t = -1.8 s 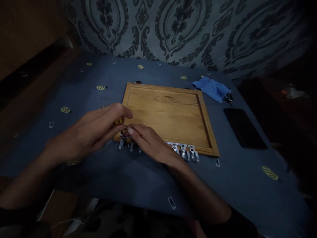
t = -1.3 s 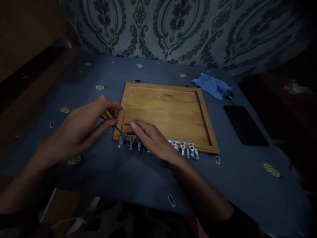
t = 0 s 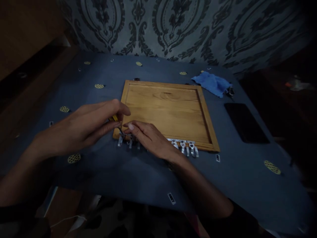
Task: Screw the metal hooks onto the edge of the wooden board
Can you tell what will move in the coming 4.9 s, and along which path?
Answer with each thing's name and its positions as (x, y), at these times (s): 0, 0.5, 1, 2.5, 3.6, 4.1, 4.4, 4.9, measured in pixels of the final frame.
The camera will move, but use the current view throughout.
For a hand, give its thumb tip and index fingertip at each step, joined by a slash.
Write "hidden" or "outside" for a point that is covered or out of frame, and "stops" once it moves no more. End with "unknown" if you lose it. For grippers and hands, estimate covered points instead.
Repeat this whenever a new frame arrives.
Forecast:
yellow and black screwdriver: (116, 120) (118, 118) (117, 119) (111, 122) (116, 123) (105, 118) (108, 118) (109, 121)
left hand: (121, 123)/(127, 119) (124, 123)/(123, 120) (124, 122)/(120, 120) (117, 123)/(118, 118) (123, 124)/(120, 121) (112, 117)/(111, 109) (113, 117)/(112, 112) (114, 122)/(113, 119)

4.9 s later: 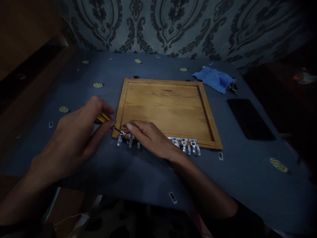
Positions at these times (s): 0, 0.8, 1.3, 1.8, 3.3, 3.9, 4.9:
yellow and black screwdriver: (106, 120) (112, 119) (106, 115) (105, 113) (138, 123) (139, 123) (141, 114)
left hand: (112, 121)/(111, 118) (118, 121)/(118, 119) (113, 117)/(111, 111) (109, 108)/(104, 106) (139, 124)/(137, 122) (141, 126)/(138, 123) (142, 114)/(134, 107)
right hand: (124, 123)/(124, 136) (124, 123)/(124, 135) (125, 123)/(124, 135) (129, 120)/(127, 129) (268, 130)/(255, 122) (232, 130)/(220, 125) (187, 127)/(173, 132)

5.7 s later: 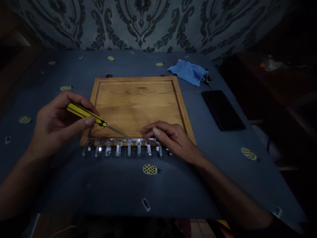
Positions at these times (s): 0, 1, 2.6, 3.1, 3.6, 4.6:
yellow and black screwdriver: (99, 122) (75, 123) (84, 129) (86, 130) (88, 132) hidden
left hand: (96, 119)/(90, 107) (77, 121)/(73, 106) (91, 137)/(89, 120) unknown

